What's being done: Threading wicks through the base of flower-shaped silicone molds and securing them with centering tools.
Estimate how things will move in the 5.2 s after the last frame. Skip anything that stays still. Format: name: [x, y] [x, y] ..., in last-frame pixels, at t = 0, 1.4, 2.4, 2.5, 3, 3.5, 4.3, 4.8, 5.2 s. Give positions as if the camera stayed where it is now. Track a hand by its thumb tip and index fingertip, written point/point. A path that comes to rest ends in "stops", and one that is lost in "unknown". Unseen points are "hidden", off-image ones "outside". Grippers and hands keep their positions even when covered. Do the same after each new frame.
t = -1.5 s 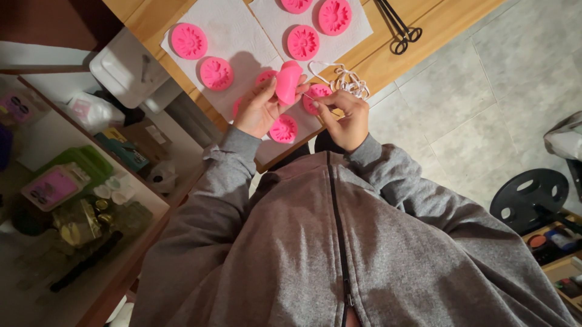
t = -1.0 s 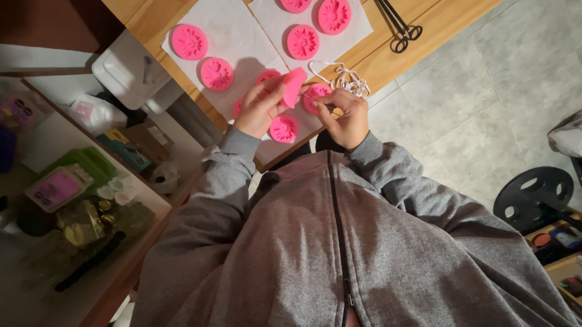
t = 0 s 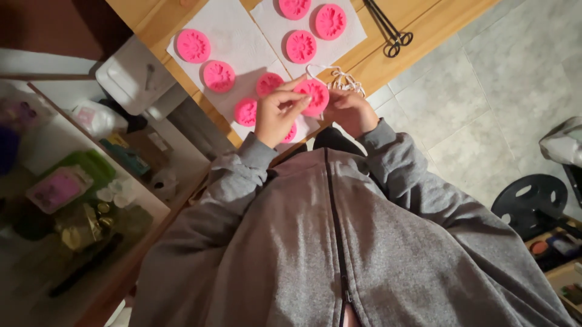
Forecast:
pink silicone flower mold: [218, 75] [218, 75] [218, 75] [218, 75] [218, 75] [221, 78] [281, 91] stops
white wick string: [346, 82] [337, 86] [335, 85] [335, 85] [330, 79] [330, 77] [339, 84] stops
thin metal needle: hidden hidden [313, 93] [311, 95] [319, 105] [317, 107] [303, 97] [300, 102] [301, 102]
left hand: [310, 101]/[309, 97] [300, 93]/[299, 94] [308, 99]/[306, 98] [301, 89]/[298, 89] [301, 116]/[298, 110] [245, 83]/[211, 70] [266, 83]/[280, 86] [268, 85]/[279, 85] [272, 86]/[279, 86]
right hand: [333, 105]/[314, 91] [306, 107]/[307, 105] [317, 96]/[316, 94] [321, 94]/[318, 93] [327, 89]/[325, 85] [325, 94]/[322, 88] [308, 105]/[310, 99] [305, 109]/[306, 104] [307, 108]/[307, 104]

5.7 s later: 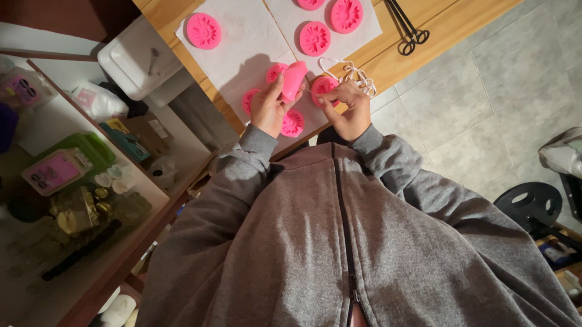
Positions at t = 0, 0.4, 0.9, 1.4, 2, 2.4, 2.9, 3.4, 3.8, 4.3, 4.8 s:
pink silicone flower mold: [294, 81] [295, 81] [298, 83] [321, 88] [325, 92] stops
pink silicone flower mold: [276, 74] [276, 74] [276, 74] [276, 74] [276, 74] [276, 74] [276, 74] [276, 74] [285, 76] [299, 77] [298, 80]
left hand: [281, 75]/[287, 76] [282, 75]/[288, 77] [290, 78]/[291, 76] [320, 104]/[311, 76] [322, 93]/[323, 94] [314, 95]/[319, 92] [318, 89]/[319, 89] [292, 101]/[270, 55] [293, 90]/[280, 58] [283, 72]/[295, 70] [285, 72]/[295, 70]
right hand: [320, 99]/[321, 98] [319, 100]/[320, 98] [319, 100]/[320, 98] [322, 94]/[325, 91] [327, 88]/[329, 94] [330, 90]/[338, 93] [328, 88]/[331, 72] [330, 89]/[329, 83] [329, 95]/[332, 91] [320, 98]/[323, 93] [319, 99]/[321, 94]

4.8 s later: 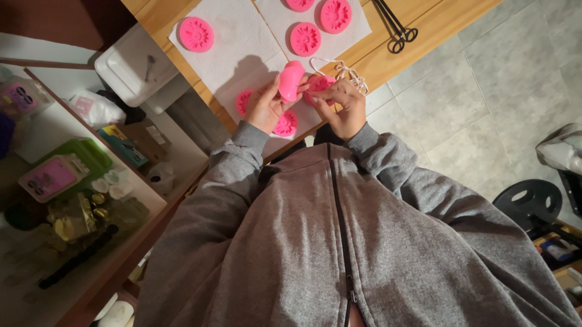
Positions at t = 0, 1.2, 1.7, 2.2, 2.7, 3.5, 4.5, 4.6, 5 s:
pink silicone flower mold: [290, 81] [319, 85] [319, 91] [329, 83] [328, 87] [333, 85] [330, 89] stops
white wick string: [350, 76] [349, 73] [349, 75] [348, 72] [352, 70] [352, 68] [337, 71] stops
left hand: [278, 74]/[288, 72] [319, 95]/[319, 73] [318, 95]/[321, 86] [330, 85]/[328, 85] [324, 86]/[329, 83] [333, 83]/[337, 79] [247, 69]/[235, 61] [241, 91]/[224, 78] [265, 117]/[251, 87]
right hand: [313, 99]/[314, 95] [326, 98]/[325, 86] [320, 95]/[321, 91] [333, 87]/[335, 92] [335, 91]/[343, 94] [319, 103]/[329, 80] [337, 74]/[336, 72] [346, 72]/[341, 71] [343, 75]/[342, 76]

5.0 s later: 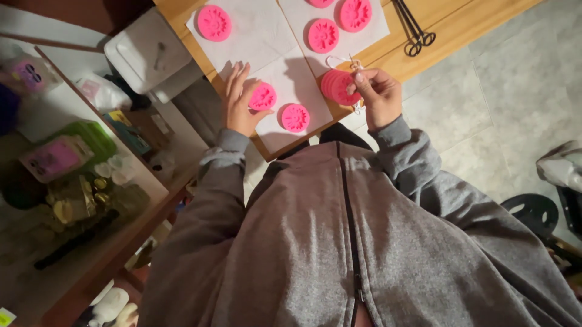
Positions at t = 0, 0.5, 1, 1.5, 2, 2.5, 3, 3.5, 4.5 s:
pink silicone flower mold: [261, 96] [309, 79] [317, 77] [318, 78] [325, 83] [344, 88] [351, 91] [346, 86] [340, 83]
white wick string: [352, 68] [360, 74] [365, 73] [364, 72] stops
left hand: [274, 112]/[262, 82] [293, 71]/[312, 74] [303, 67]/[313, 68] [304, 66]/[312, 68] [318, 81]/[319, 73] [347, 100]/[346, 80] [347, 94]/[344, 92] [326, 78]/[327, 78] [324, 99]/[321, 89]
right hand: [357, 75]/[355, 76] [340, 94]/[344, 92] [342, 97]/[345, 100] [344, 96]/[346, 100] [342, 97]/[345, 99] [341, 95]/[343, 97] [351, 83]/[352, 93] [349, 80]/[374, 62] [325, 100]/[325, 96]

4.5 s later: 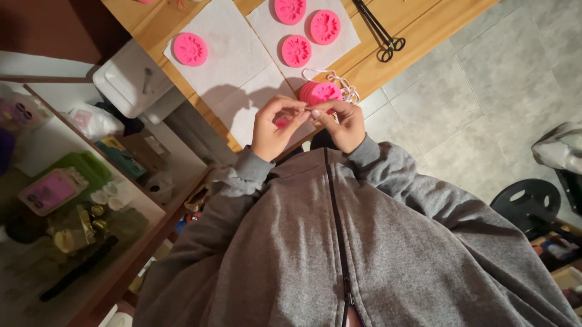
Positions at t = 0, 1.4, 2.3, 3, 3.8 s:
pink silicone flower mold: [325, 26] [280, 82] [291, 86] [316, 104] [330, 100]
left hand: [309, 114]/[305, 105] [263, 77]/[285, 79] [274, 83]/[288, 82] [329, 125]/[313, 81] [329, 105]/[320, 99]
right hand: [311, 114]/[310, 110] [313, 109]/[313, 104] [315, 109]/[319, 107] [342, 107]/[324, 94] [328, 97]/[330, 103]

